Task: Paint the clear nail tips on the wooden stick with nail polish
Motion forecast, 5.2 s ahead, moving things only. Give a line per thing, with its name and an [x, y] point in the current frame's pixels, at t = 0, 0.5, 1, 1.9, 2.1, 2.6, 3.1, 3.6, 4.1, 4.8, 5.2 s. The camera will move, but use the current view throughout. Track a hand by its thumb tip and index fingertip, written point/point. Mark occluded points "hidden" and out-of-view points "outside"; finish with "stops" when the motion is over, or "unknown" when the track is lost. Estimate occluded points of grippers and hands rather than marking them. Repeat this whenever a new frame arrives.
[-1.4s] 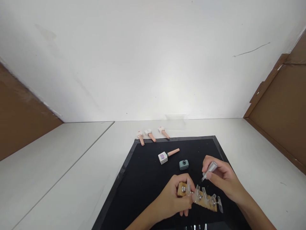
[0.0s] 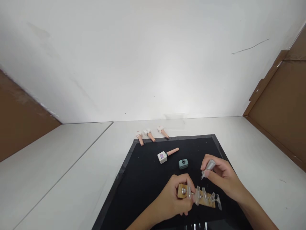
wooden stick with clear nail tips: [198, 197] [197, 196] [196, 195] [196, 196] [195, 196] [192, 203] [192, 202] [191, 207] [193, 209] [197, 205] [195, 207]
nail polish brush with silver cap: [207, 169] [207, 170] [207, 172] [204, 180] [207, 176] [206, 177] [204, 183] [207, 176] [214, 176] [205, 182] [206, 181]
left hand: [194, 202]/[191, 196] [194, 201]/[188, 193] [195, 194]/[187, 189] [191, 188]/[187, 188] [188, 189]/[186, 188] [185, 195]/[185, 193] [189, 194]/[185, 191] [188, 197]/[183, 196] [191, 200]/[185, 198] [196, 200]/[191, 197] [193, 201]/[189, 196]
right hand: [203, 169]/[203, 176] [204, 170]/[202, 175] [206, 174]/[200, 177] [203, 186]/[197, 185] [206, 182]/[199, 182] [206, 183]/[199, 181] [205, 192]/[197, 192] [207, 181]/[200, 183] [218, 178]/[213, 188] [202, 186]/[201, 191] [204, 183]/[204, 191]

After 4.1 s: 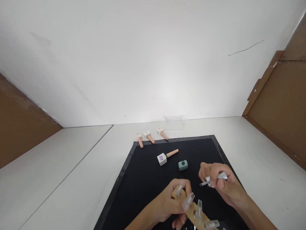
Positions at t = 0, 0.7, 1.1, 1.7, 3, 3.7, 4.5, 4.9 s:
nail polish brush with silver cap: [214, 180] [205, 186] [207, 184] [207, 185] [208, 183] [209, 179] [208, 181] [208, 177]
left hand: [192, 204]/[186, 202] [197, 204]/[192, 201] [194, 205]/[190, 200] [195, 203]/[191, 199] [195, 203]/[190, 200] [193, 203]/[188, 200] [197, 212]/[191, 201] [197, 212]/[192, 203]
right hand: [219, 182]/[213, 192] [203, 191]/[202, 195] [204, 187]/[205, 195] [203, 188]/[204, 196] [204, 185]/[204, 193] [204, 180]/[205, 188] [206, 181]/[205, 188] [202, 174]/[206, 185]

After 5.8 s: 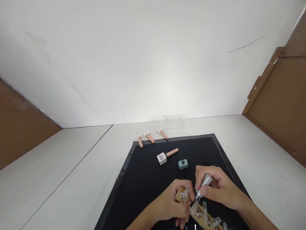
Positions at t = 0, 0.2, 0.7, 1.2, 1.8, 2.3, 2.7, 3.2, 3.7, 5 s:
nail polish brush with silver cap: [203, 187] [207, 177] [208, 179] [205, 184] [208, 183] [203, 187] [204, 183] [208, 176] [204, 186] [206, 181]
left hand: [197, 212]/[193, 201] [196, 213]/[189, 205] [195, 214]/[188, 205] [194, 210]/[188, 204] [192, 207]/[187, 203] [192, 204]/[188, 201] [194, 204]/[189, 201] stops
right hand: [199, 188]/[200, 195] [200, 175]/[205, 185] [203, 178]/[205, 186] [201, 184]/[203, 194] [205, 186]/[204, 194] [200, 187]/[200, 195] [199, 180]/[200, 191] [201, 174]/[205, 186] [203, 188]/[201, 195] [200, 178]/[203, 189]

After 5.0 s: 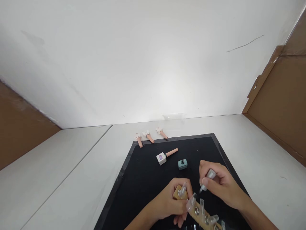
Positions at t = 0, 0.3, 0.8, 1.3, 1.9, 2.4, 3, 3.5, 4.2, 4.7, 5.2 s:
wooden stick with clear nail tips: [196, 211] [196, 211] [197, 212] [196, 211] [194, 207] [194, 207] [194, 210] [194, 211] [192, 207] stops
nail polish brush with silver cap: [207, 181] [202, 191] [204, 183] [205, 187] [207, 182] [204, 192] [207, 177] [208, 174] [207, 173] [208, 174] [209, 175]
left hand: [195, 207]/[190, 202] [196, 207]/[190, 202] [195, 207]/[190, 201] [195, 206]/[190, 201] [192, 200]/[187, 197] [192, 199]/[187, 197] [191, 203]/[187, 200] [192, 204]/[187, 200] [190, 199]/[185, 196] [192, 197]/[187, 195] [192, 196]/[187, 194]
right hand: [201, 178]/[204, 190] [200, 195]/[199, 199] [200, 185]/[199, 194] [203, 191]/[198, 195] [201, 182]/[200, 192] [203, 197]/[200, 200] [201, 174]/[201, 185] [201, 171]/[203, 183] [202, 167]/[203, 178] [204, 168]/[205, 179] [204, 170]/[204, 179]

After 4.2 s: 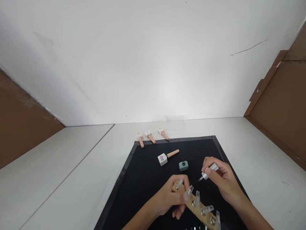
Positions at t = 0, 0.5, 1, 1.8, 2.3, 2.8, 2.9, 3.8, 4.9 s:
wooden stick with clear nail tips: [194, 204] [195, 202] [194, 202] [193, 200] [192, 201] [193, 202] [194, 202] [195, 197] [199, 203]
nail polish brush with silver cap: [208, 172] [209, 173] [210, 174] [209, 177] [212, 177] [213, 178] [211, 179] [206, 172] [207, 173]
left hand: [192, 196]/[187, 194] [193, 194]/[189, 193] [193, 194]/[189, 192] [192, 191]/[187, 191] [190, 194]/[186, 191] [192, 193]/[187, 194] [192, 195]/[187, 194] [193, 192]/[189, 190] [199, 203]/[193, 195]
right hand: [204, 166]/[205, 176] [205, 166]/[206, 177] [205, 168]/[206, 178] [207, 174]/[203, 183] [212, 174]/[206, 182] [213, 176]/[206, 184] [212, 177]/[206, 185] [203, 169]/[202, 179] [200, 169]/[202, 180]

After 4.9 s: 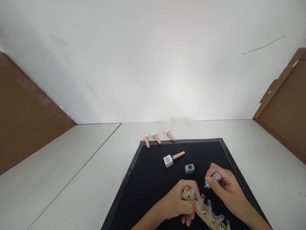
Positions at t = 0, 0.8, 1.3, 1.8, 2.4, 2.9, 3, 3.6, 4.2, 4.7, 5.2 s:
wooden stick with clear nail tips: [204, 211] [204, 210] [204, 213] [201, 213] [199, 213] [200, 213] [200, 212] [201, 213] [199, 213] [196, 185] [191, 188]
nail polish brush with silver cap: [213, 180] [210, 188] [211, 185] [215, 175] [213, 183] [218, 188] [213, 197] [216, 181] [220, 173] [212, 167] [207, 171]
left hand: [203, 211]/[197, 202] [199, 208]/[198, 200] [199, 212]/[196, 202] [199, 215]/[195, 204] [199, 209]/[194, 203] [198, 208]/[194, 202] [198, 207]/[194, 202] [200, 208]/[195, 203] [197, 204]/[191, 201] [191, 179]/[186, 181] [197, 188]/[189, 187]
right hand: [206, 175]/[208, 187] [208, 186]/[205, 197] [206, 179]/[207, 191] [209, 169]/[212, 182] [211, 181]/[208, 187] [219, 189]/[210, 193] [215, 203]/[206, 204] [211, 176]/[209, 188] [216, 166]/[213, 175] [214, 160]/[208, 163] [210, 165]/[202, 168]

